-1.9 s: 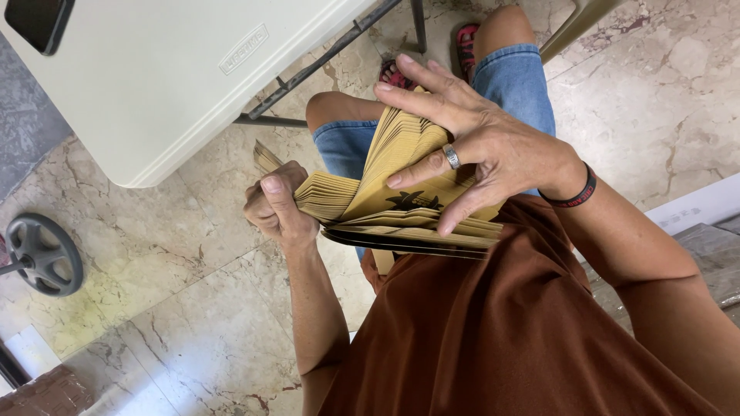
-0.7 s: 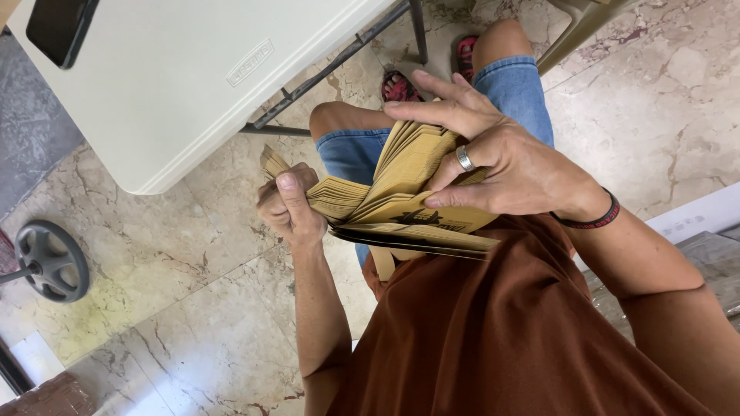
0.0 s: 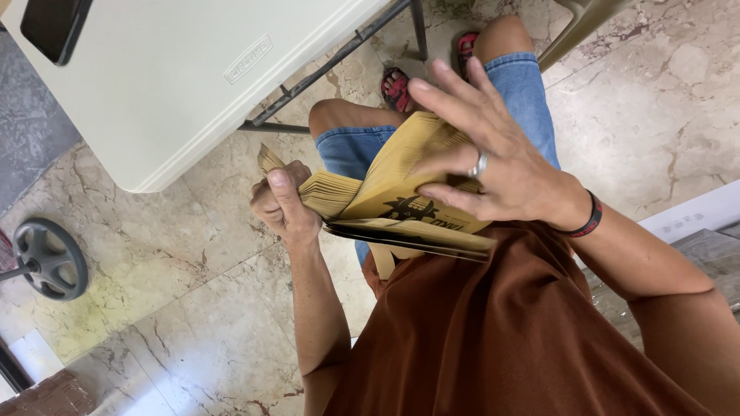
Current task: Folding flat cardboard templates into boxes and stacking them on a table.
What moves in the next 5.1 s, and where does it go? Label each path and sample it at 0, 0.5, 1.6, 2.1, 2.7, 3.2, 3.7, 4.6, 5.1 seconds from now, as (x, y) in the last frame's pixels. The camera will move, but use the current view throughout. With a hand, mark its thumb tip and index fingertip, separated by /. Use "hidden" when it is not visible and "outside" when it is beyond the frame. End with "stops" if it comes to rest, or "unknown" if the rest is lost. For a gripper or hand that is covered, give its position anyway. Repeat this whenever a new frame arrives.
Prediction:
stack of flat cardboard box templates: (387, 187) (381, 187) (381, 189) (377, 185) (375, 188) (377, 187) (377, 187) (397, 168) (389, 182)
left hand: (278, 175)/(297, 212) (280, 171)/(293, 209) (274, 183)/(298, 216) (276, 180)/(296, 213) (278, 188)/(302, 215) (279, 186)/(304, 213) (280, 186)/(298, 215) (365, 82)/(363, 91) (366, 134)/(358, 83)
right hand: (419, 192)/(407, 178) (419, 241)/(391, 186) (406, 193)/(380, 172) (421, 253)/(381, 193) (424, 241)/(386, 199) (419, 223)/(390, 198) (417, 224)/(391, 195) (445, 204)/(430, 194) outside

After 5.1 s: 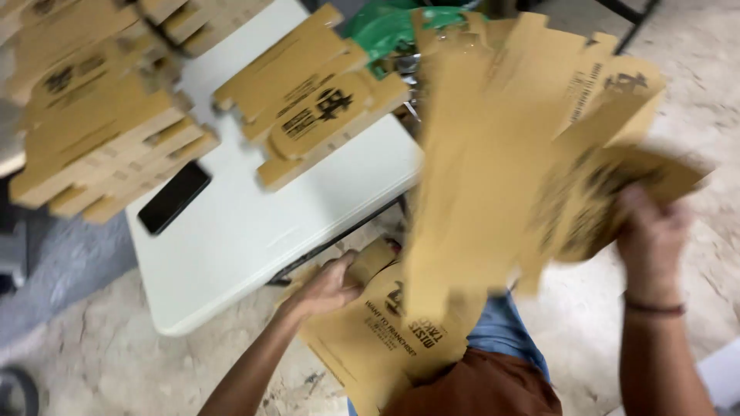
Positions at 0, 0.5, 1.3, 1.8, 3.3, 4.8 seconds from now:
stack of flat cardboard box templates: (382, 329) (379, 326) (390, 320) (401, 316) (274, 126) (288, 71)
stack of flat cardboard box templates: (538, 162) (566, 85) (573, 88) stops
left hand: (364, 289)/(360, 252) (366, 294)/(369, 270) (374, 270)/(365, 239) (347, 303)/(332, 297) (206, 230)/(133, 211) (238, 112)/(231, 97)
right hand: (628, 192)/(635, 182) (636, 82)/(629, 95) (431, 275)/(435, 252) (416, 269)/(429, 255) (338, 114)/(327, 69) (325, 13)/(329, 10)

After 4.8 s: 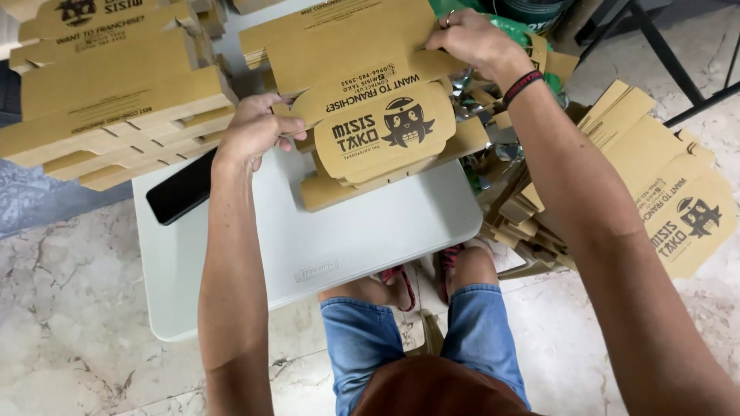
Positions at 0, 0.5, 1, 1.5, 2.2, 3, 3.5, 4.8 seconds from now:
stack of flat cardboard box templates: (361, 87) (361, 100) (363, 106) (362, 113) stops
stack of flat cardboard box templates: (647, 179) (647, 179) (647, 179) (647, 179) (647, 179) (620, 181) (615, 178) outside
left hand: (302, 127)/(292, 102) (312, 157)/(300, 129) (297, 156)/(305, 147) (281, 166)/(275, 129) (586, 234)/(562, 191) (570, 186)/(548, 163) (568, 189)/(546, 166) (621, 149)/(586, 89)
right hand: (427, 41)/(428, 35) (442, 100)/(437, 61) (464, 88)/(455, 86) (485, 95)/(480, 81) (723, 259)/(720, 266) (678, 216)/(704, 233) (677, 213)/(708, 230) outside

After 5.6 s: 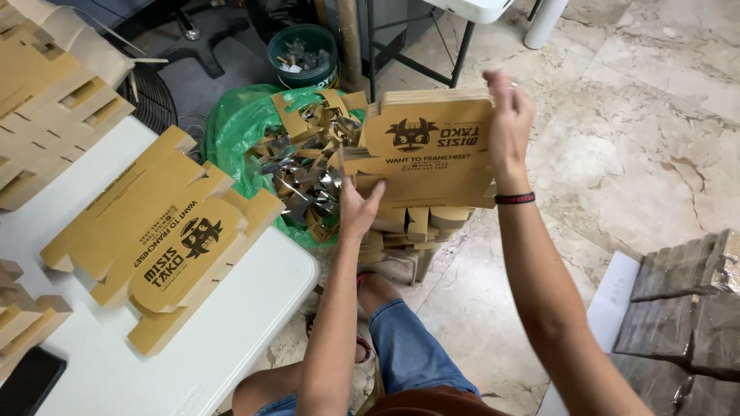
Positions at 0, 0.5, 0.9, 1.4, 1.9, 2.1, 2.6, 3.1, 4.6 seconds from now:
stack of flat cardboard box templates: (425, 153) (427, 150) (421, 152) (412, 179) (408, 248) (376, 290) (330, 359) outside outside
left hand: (382, 184)/(344, 157) (389, 185)/(372, 196) (391, 186)/(389, 178) (387, 198)/(374, 182) (305, 322)/(327, 279) (287, 350)/(318, 299) (315, 376)/(313, 395) outside outside
right hand: (496, 79)/(479, 92) (555, 44)/(523, 25) (397, 137)/(423, 106) (422, 182)/(461, 153) (467, 193)/(481, 156) (427, 231)/(469, 223) (373, 319)/(407, 322) (320, 356)/(326, 323) outside

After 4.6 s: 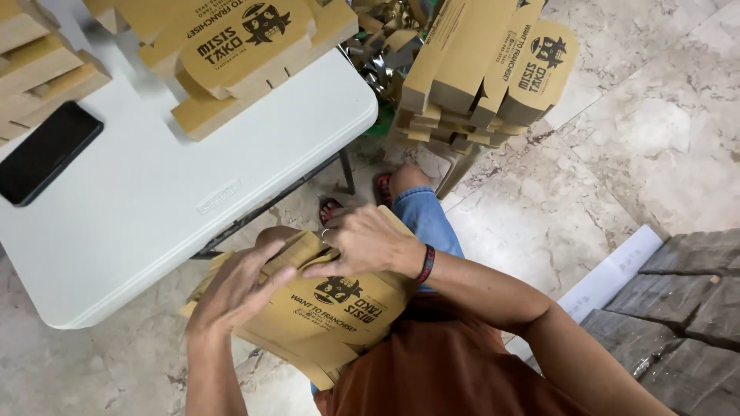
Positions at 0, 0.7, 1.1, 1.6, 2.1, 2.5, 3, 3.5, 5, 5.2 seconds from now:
stack of flat cardboard box templates: (318, 303) (327, 310) (315, 317) (314, 322) (318, 318) (317, 309) (315, 282) (324, 295) (351, 297) (348, 311)
left hand: (296, 261)/(295, 249) (276, 272)/(289, 273) (307, 293)/(297, 259) (270, 278)/(297, 248) (303, 316)/(306, 240) (291, 244)/(298, 262) (295, 245)/(297, 262) (303, 251)/(294, 254) (253, 284)/(271, 316) (246, 301)/(275, 328)
right hand: (311, 278)/(348, 254) (325, 283)/(363, 252) (322, 285)/(363, 266) (319, 281)/(362, 265) (322, 279)/(370, 255) (314, 280)/(363, 254) (320, 278)/(365, 251) (319, 282)/(364, 255) (416, 291)/(393, 281) (413, 303)/(392, 297)

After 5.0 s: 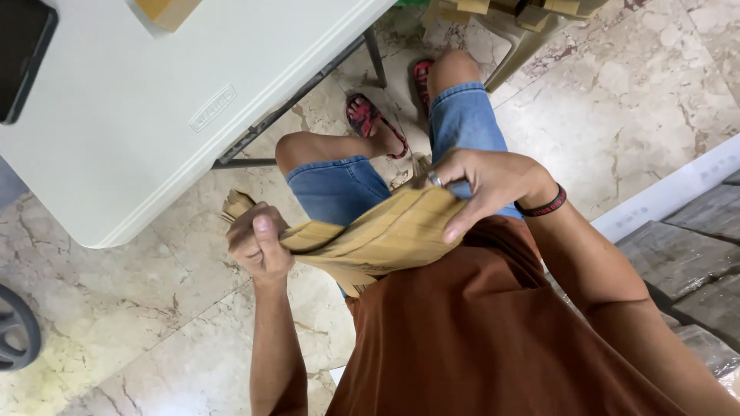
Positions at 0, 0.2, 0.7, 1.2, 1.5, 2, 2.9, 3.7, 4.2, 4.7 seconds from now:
stack of flat cardboard box templates: (370, 237) (366, 252) (368, 262) (364, 237) (353, 235) (337, 234) (341, 225) (343, 235) stops
left hand: (260, 222)/(287, 249) (254, 242)/(291, 263) (245, 259)/(288, 270) (239, 239)/(274, 259) (225, 238)/(258, 258) (213, 241)/(254, 257) (216, 230)/(256, 251) (217, 244)/(258, 260) stops
right hand: (446, 237)/(420, 219) (442, 247)/(417, 238) (442, 255)/(412, 248) (411, 190)/(386, 187) (408, 233)/(376, 208) (381, 220)/(355, 198) (376, 182)/(361, 173) (387, 225)/(357, 205) (381, 222)/(356, 206) (379, 240)/(347, 217)

